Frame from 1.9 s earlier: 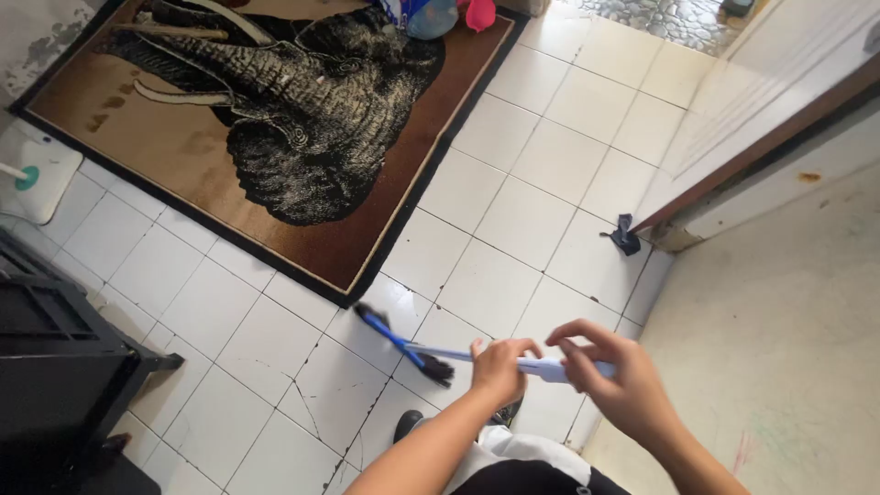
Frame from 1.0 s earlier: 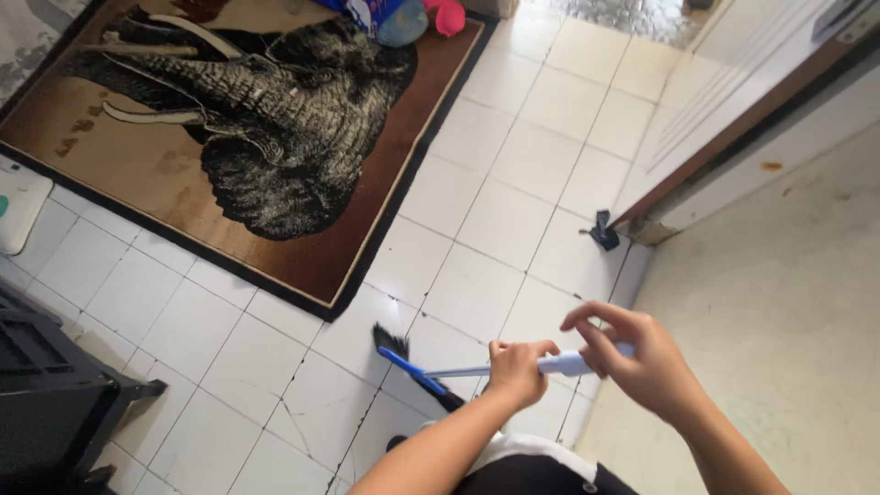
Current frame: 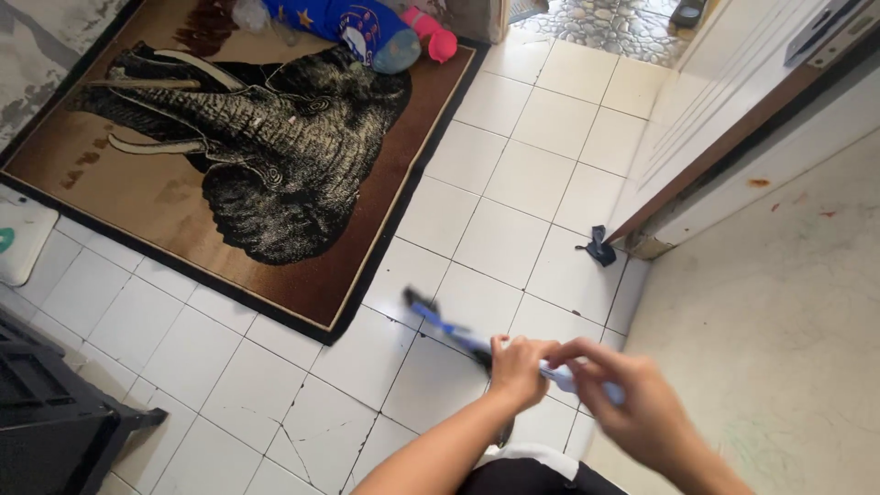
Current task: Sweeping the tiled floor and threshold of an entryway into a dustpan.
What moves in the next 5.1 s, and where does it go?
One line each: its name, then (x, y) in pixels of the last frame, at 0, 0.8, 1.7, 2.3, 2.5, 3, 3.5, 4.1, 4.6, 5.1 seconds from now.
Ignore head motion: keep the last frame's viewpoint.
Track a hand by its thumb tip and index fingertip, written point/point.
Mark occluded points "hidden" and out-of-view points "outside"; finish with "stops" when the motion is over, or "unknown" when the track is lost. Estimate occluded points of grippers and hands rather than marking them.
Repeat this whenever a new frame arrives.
blue broom with black bristles: (481, 346) (594, 339) (567, 240) (534, 274) (546, 228) (537, 242) (547, 289) (550, 270) (591, 248) (536, 242)
left hand: (544, 366)/(555, 361) (630, 402)/(653, 404) (567, 310)/(576, 312) (537, 338)/(541, 341) (544, 299)/(556, 294) (530, 312)/(541, 317) (545, 354)/(554, 356) (547, 331)/(558, 340) (585, 318)/(603, 327) (536, 314)/(546, 321)
right hand: (577, 375)/(558, 362) (737, 406)/(717, 397) (631, 320)/(625, 312) (583, 398)/(574, 387) (594, 335)/(586, 327) (585, 342)/(570, 330) unknown

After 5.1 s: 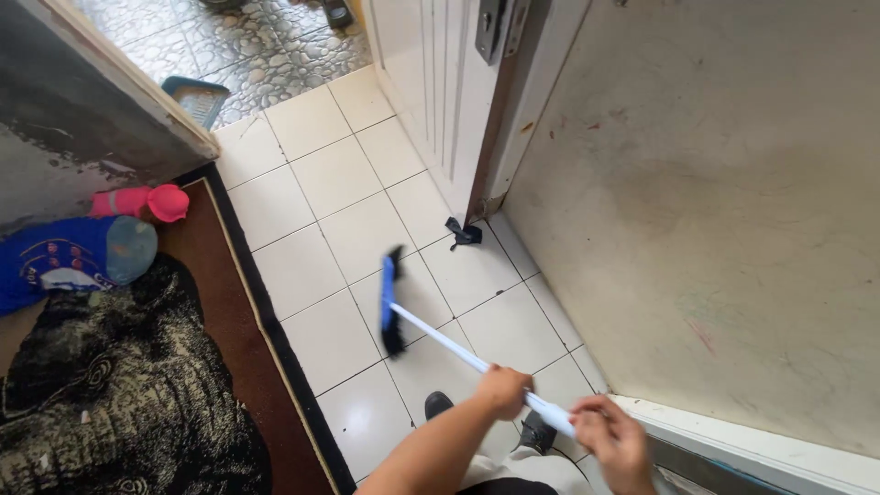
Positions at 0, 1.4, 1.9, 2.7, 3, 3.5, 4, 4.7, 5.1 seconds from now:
blue broom with black bristles: (465, 355) (509, 361) (499, 347) (474, 341) (421, 298) (380, 412) (382, 307) (387, 320) (415, 409)
left hand: (527, 406)/(537, 400) (568, 410)/(581, 403) (576, 411)/(593, 398) (526, 393)/(533, 384) (489, 332)/(491, 320) (455, 371)/(454, 367) (435, 260)/(436, 258) (425, 262)/(420, 256) (449, 350)/(435, 335)
right hand: (596, 418)/(585, 417) (647, 418)/(630, 415) (684, 439)/(669, 442) (578, 404)/(566, 399) (536, 315)/(521, 319) (430, 334)/(432, 335) (441, 230)/(440, 231) (418, 230)/(414, 235) (419, 312)/(416, 315)

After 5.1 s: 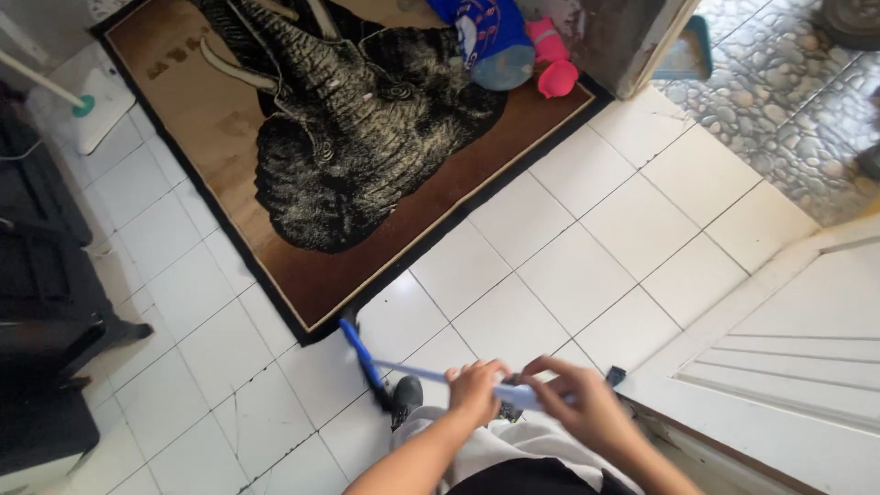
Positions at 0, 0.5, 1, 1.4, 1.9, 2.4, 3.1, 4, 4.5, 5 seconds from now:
blue broom with black bristles: (437, 377) (499, 360) (521, 353) (489, 388) (386, 448) outside outside outside (323, 447) (391, 396)
left hand: (497, 394)/(509, 377) (560, 380)/(577, 362) (583, 376)/(596, 364) (557, 418)/(570, 402) (464, 454)/(476, 437) (418, 486)/(421, 469) (411, 479)/(416, 466) (413, 487)/(425, 472) (408, 444)/(419, 424) (469, 396)/(472, 378)
right hand: (536, 381)/(531, 374) (620, 367)/(613, 357) (600, 405)/(599, 394) (625, 415)/(622, 409) (451, 483)/(437, 458) outside outside outside outside (455, 444)/(446, 423)

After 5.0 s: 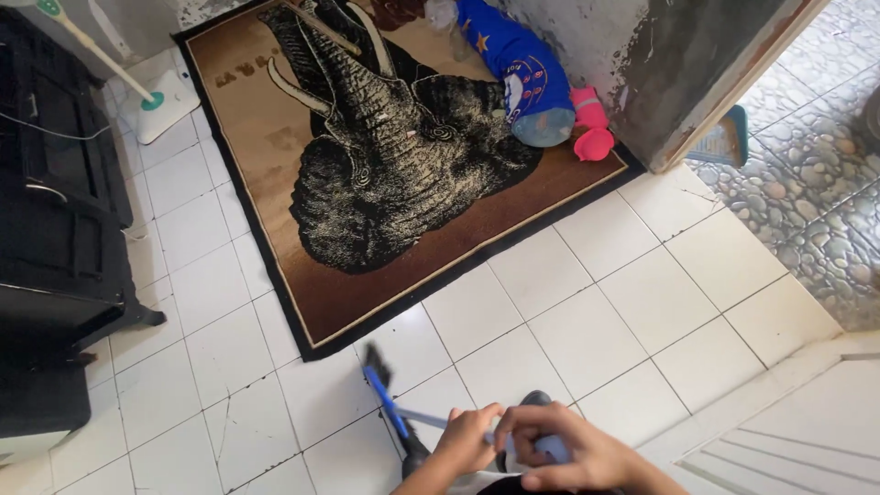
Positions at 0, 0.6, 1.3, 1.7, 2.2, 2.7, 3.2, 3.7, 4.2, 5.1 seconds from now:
blue broom with black bristles: (440, 422) (633, 289) (577, 328) (602, 305) (500, 373) (514, 360) (401, 460) outside outside (466, 415)
left hand: (505, 440)/(511, 422) (673, 348)/(680, 336) (634, 368)/(648, 361) (674, 354)/(676, 349) (562, 378)/(570, 370) (585, 385)/(593, 376) (482, 461)/(491, 446) (428, 487)/(437, 464) outside (536, 426)/(545, 418)
right hand: (530, 478)/(513, 456) (668, 361)/(649, 350) (659, 378)/(649, 388) (719, 396)/(698, 394) (612, 375)/(602, 389) (637, 424)/(624, 421) outside/(520, 491) outside outside (564, 454)/(574, 448)

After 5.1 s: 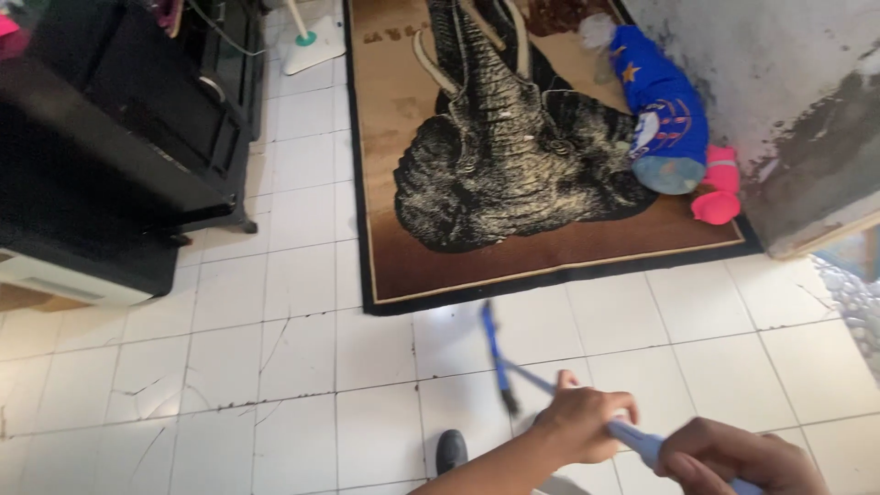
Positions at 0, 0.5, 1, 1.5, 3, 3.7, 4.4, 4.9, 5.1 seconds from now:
blue broom with black bristles: (550, 389) (606, 338) (693, 358) (523, 372) (243, 328) (247, 192) (243, 193) (156, 182) (90, 170)
left hand: (614, 432)/(627, 428) (667, 383)/(680, 369) (764, 401)/(780, 394) (582, 384)/(580, 375) (321, 332)/(326, 331) (317, 210)/(318, 202) (314, 204)/(317, 198) (223, 201)/(229, 194) (170, 176)/(177, 167)
right hand: (655, 459)/(666, 460) (710, 384)/(702, 381) (849, 388)/(857, 395) (633, 372)/(626, 378) (329, 318)/(326, 321) (307, 168)/(308, 175) (302, 172)/(302, 177) (177, 152)/(179, 157) (79, 113)/(85, 124)

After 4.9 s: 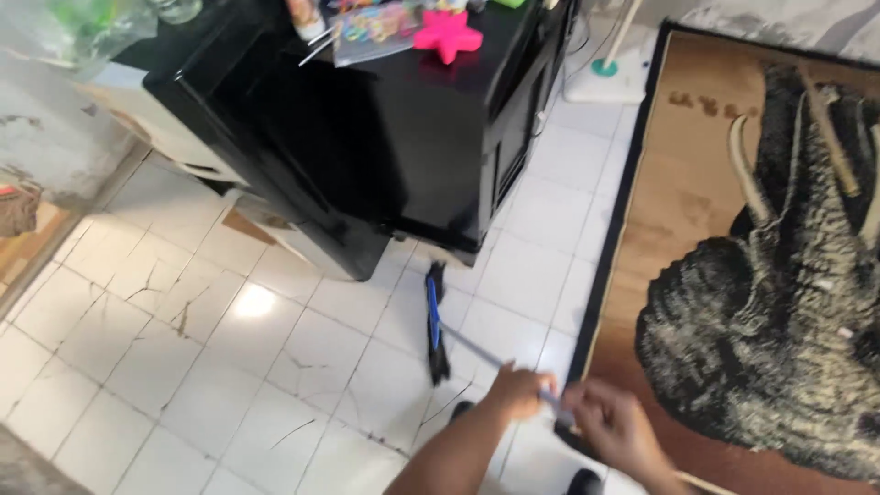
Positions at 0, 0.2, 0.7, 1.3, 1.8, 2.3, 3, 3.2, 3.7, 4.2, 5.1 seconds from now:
blue broom with black bristles: (491, 360) (440, 330) (365, 340) (435, 349) (438, 356) (560, 389) (581, 441) (612, 424) (575, 445) (565, 351) outside
left hand: (541, 403)/(551, 396) (498, 347)/(510, 338) (450, 337)/(447, 324) (492, 393)/(508, 375) (490, 407)/(505, 404) (632, 464)/(627, 453) outside outside outside (585, 429)/(597, 415) outside
right hand: (575, 403)/(569, 403) (500, 322)/(494, 329) (453, 343)/(449, 348) (505, 393)/(504, 390) (516, 404)/(510, 401) (706, 488)/(703, 493) outside outside outside (618, 460)/(606, 446) outside

